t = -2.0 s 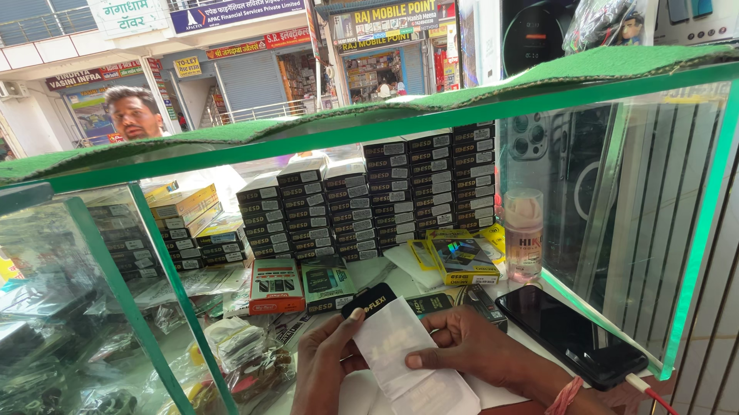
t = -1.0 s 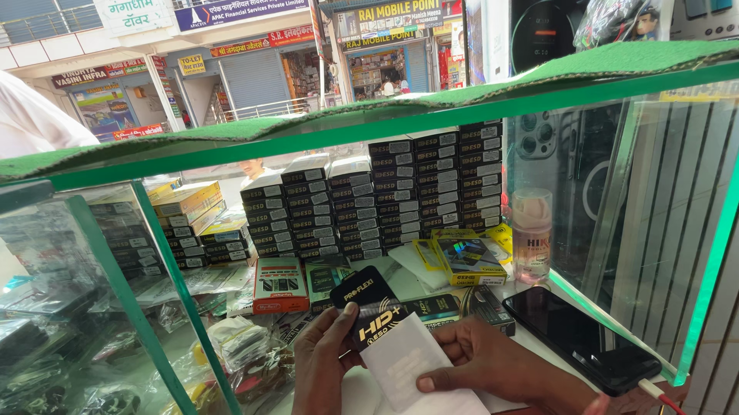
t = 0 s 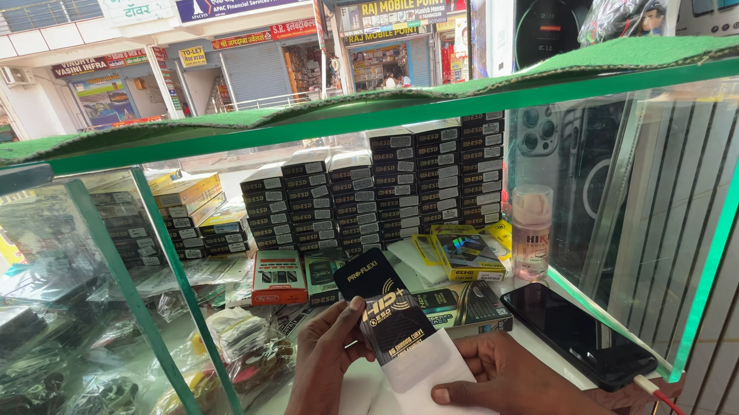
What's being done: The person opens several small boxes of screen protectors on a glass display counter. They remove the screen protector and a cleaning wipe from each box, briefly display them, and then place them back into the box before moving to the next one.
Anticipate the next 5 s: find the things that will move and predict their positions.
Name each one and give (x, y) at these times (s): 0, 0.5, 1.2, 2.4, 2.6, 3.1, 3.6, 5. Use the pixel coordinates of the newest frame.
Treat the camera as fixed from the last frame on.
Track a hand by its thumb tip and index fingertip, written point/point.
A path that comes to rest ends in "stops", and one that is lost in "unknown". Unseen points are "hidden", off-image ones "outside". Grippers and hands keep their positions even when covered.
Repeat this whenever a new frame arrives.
black Pro-Flexi HD+ screen protector: (386, 308) (364, 302) (420, 345) (429, 341) (428, 336) (420, 325) (374, 291) (375, 283)
white protective sleeve: (430, 373) (439, 371) (468, 357) (473, 349) (471, 347) (460, 356) (445, 366) (443, 364)
left hand: (356, 299)/(375, 309) (329, 295)/(341, 299) (393, 321)/(396, 327) (401, 332)/(403, 328) (400, 330)/(401, 328) (395, 326)/(399, 326) (355, 301)/(358, 304) (359, 303)/(363, 301)
right hand: (440, 394)/(427, 369) (444, 368)/(432, 353) (456, 323)/(451, 342) (452, 326)/(443, 335) (446, 326)/(440, 333) (439, 335)/(436, 338) (439, 356)/(430, 362) (450, 340)/(436, 368)

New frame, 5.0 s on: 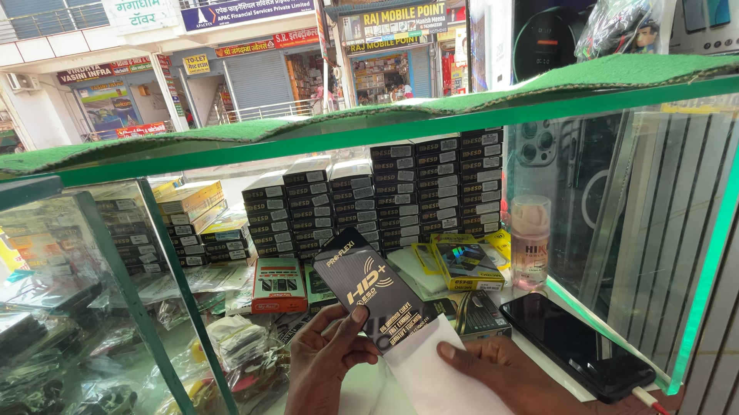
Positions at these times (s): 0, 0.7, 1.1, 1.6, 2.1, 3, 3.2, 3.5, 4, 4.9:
black Pro-Flexi HD+ screen protector: (374, 290) (389, 304) (392, 305) (390, 312) (389, 310) (395, 312) (400, 316) hidden hidden hidden
white protective sleeve: (441, 372) (443, 375) (443, 376) (444, 377) (444, 377) (445, 372) (446, 369) (445, 369) (428, 362) (345, 310)
green and black screen protector box: (464, 315) (464, 315) (464, 315) (464, 315) (464, 315) (464, 315) (464, 315) (464, 315) (464, 315) (435, 333)
left hand: (358, 311)/(362, 309) (363, 307)/(358, 293) (366, 311)/(338, 273) (337, 298)/(335, 275) (344, 298)/(342, 279) (340, 300)/(360, 292) (350, 301)/(372, 305) (378, 317)/(393, 333) (383, 328)/(388, 327) (321, 312)/(322, 306)
right hand: (448, 349)/(435, 377) (443, 358)/(424, 371) (444, 359)/(428, 370) (442, 355)/(426, 368) (439, 357)/(425, 373) (443, 348)/(427, 364) (441, 341)/(430, 361) (440, 339)/(429, 361) (423, 327)/(414, 345) (396, 380)/(404, 308)

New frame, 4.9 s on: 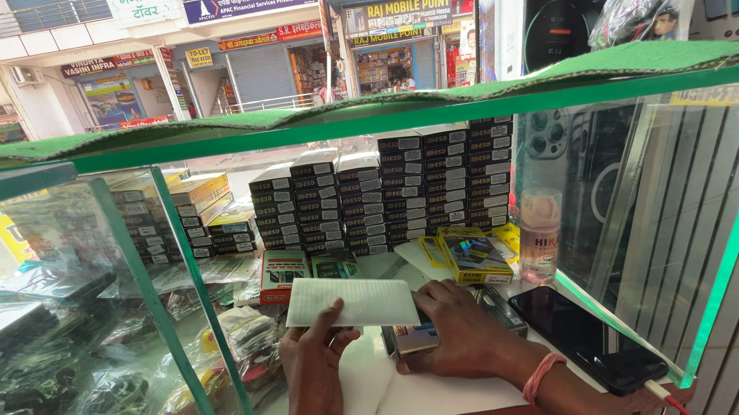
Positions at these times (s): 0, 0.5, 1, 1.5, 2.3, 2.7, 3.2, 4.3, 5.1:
white protective sleeve: (352, 303) (323, 318) (327, 329) (339, 317) (346, 315) (350, 311) (381, 320) hidden hidden
left hand: (329, 304)/(329, 299) (302, 313)/(318, 317) (304, 313)/(322, 324) (329, 308)/(330, 307) (322, 303)/(322, 308) (301, 313)/(310, 296) (360, 311)/(366, 306) (386, 342)/(375, 295) (389, 346)/(373, 296)
right hand: (403, 372)/(411, 302) (410, 377)/(406, 303) (411, 371)/(408, 301) (408, 373)/(407, 303) (401, 358)/(413, 295) (398, 355)/(413, 289) (397, 365)/(411, 300) (397, 358)/(388, 274) (409, 369)/(382, 310)

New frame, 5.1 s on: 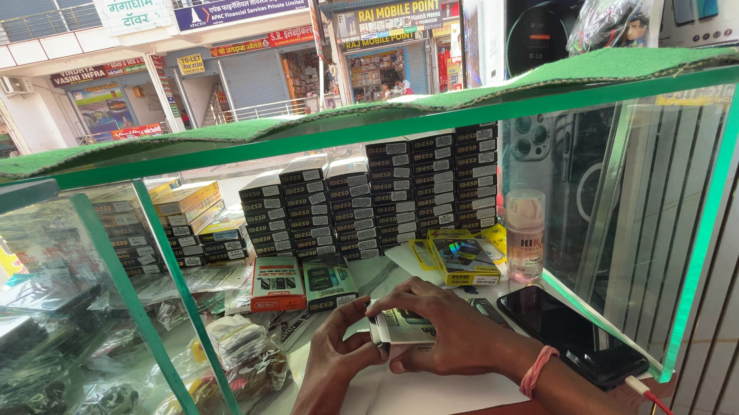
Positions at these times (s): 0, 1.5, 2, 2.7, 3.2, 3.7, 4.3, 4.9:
green and black screen protector box: (430, 325) (435, 331) (438, 330) (435, 337) (418, 339) (368, 290) (445, 245) (456, 245)
left hand: (379, 350)/(363, 300) (378, 340)/(369, 307) (376, 343)/(374, 321) (369, 334)/(369, 306) (362, 325)/(374, 320) (342, 313)/(340, 310) (360, 317)/(362, 311) (360, 321)/(366, 313)
right hand: (398, 373)/(371, 315) (400, 384)/(386, 308) (396, 385)/(387, 310) (393, 402)/(376, 321) (382, 384)/(358, 316) (402, 309)/(420, 300) (464, 257)/(459, 264) (482, 245)/(474, 254)

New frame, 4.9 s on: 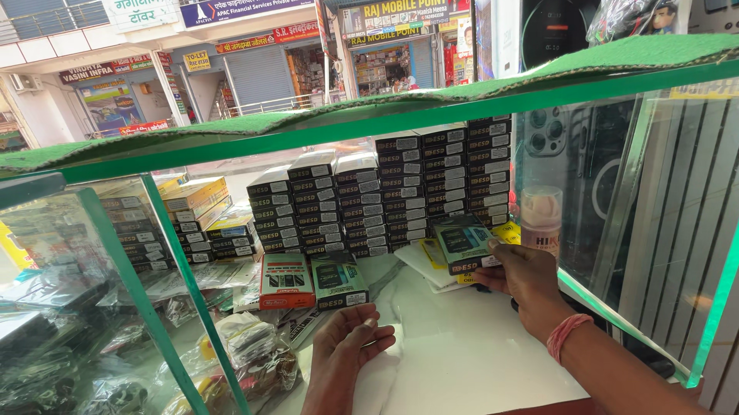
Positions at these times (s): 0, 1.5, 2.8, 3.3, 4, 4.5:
green and black screen protector box: (339, 281) (336, 281) (374, 300) (394, 328) (429, 340) (430, 337)
left hand: (368, 320)/(373, 312) (374, 313)/(334, 300) (392, 322)/(341, 300) (405, 360)/(359, 289) (370, 339)/(368, 310) (381, 331)/(370, 317)
right hand: (492, 244)/(484, 253) (433, 328)/(436, 321) (432, 319)/(435, 307) (410, 362)/(402, 286) (396, 397)/(403, 298) (404, 394)/(408, 296)

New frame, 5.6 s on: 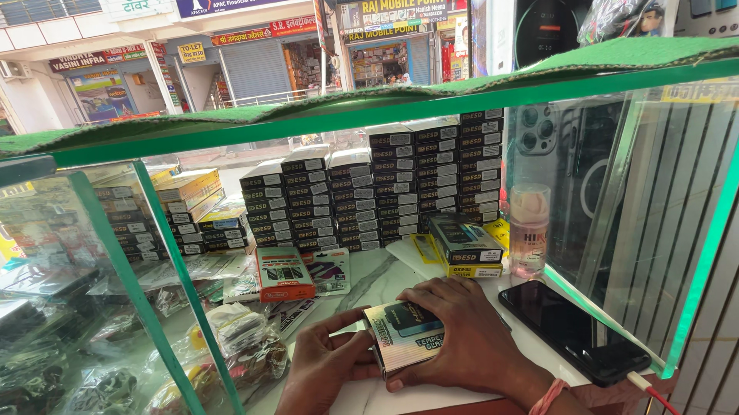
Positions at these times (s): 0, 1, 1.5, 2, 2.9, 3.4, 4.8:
left hand: (372, 327)/(368, 314) (379, 334)/(383, 356) (379, 337)/(390, 358) (383, 339)/(389, 357) (371, 333)/(367, 310) (367, 332)/(365, 326) (372, 340)/(376, 351)
right hand: (393, 391)/(402, 293) (401, 390)/(399, 299) (403, 397)/(400, 302) (410, 397)/(408, 301) (408, 391)/(407, 300) (418, 397)/(404, 310) (415, 404)/(406, 307)

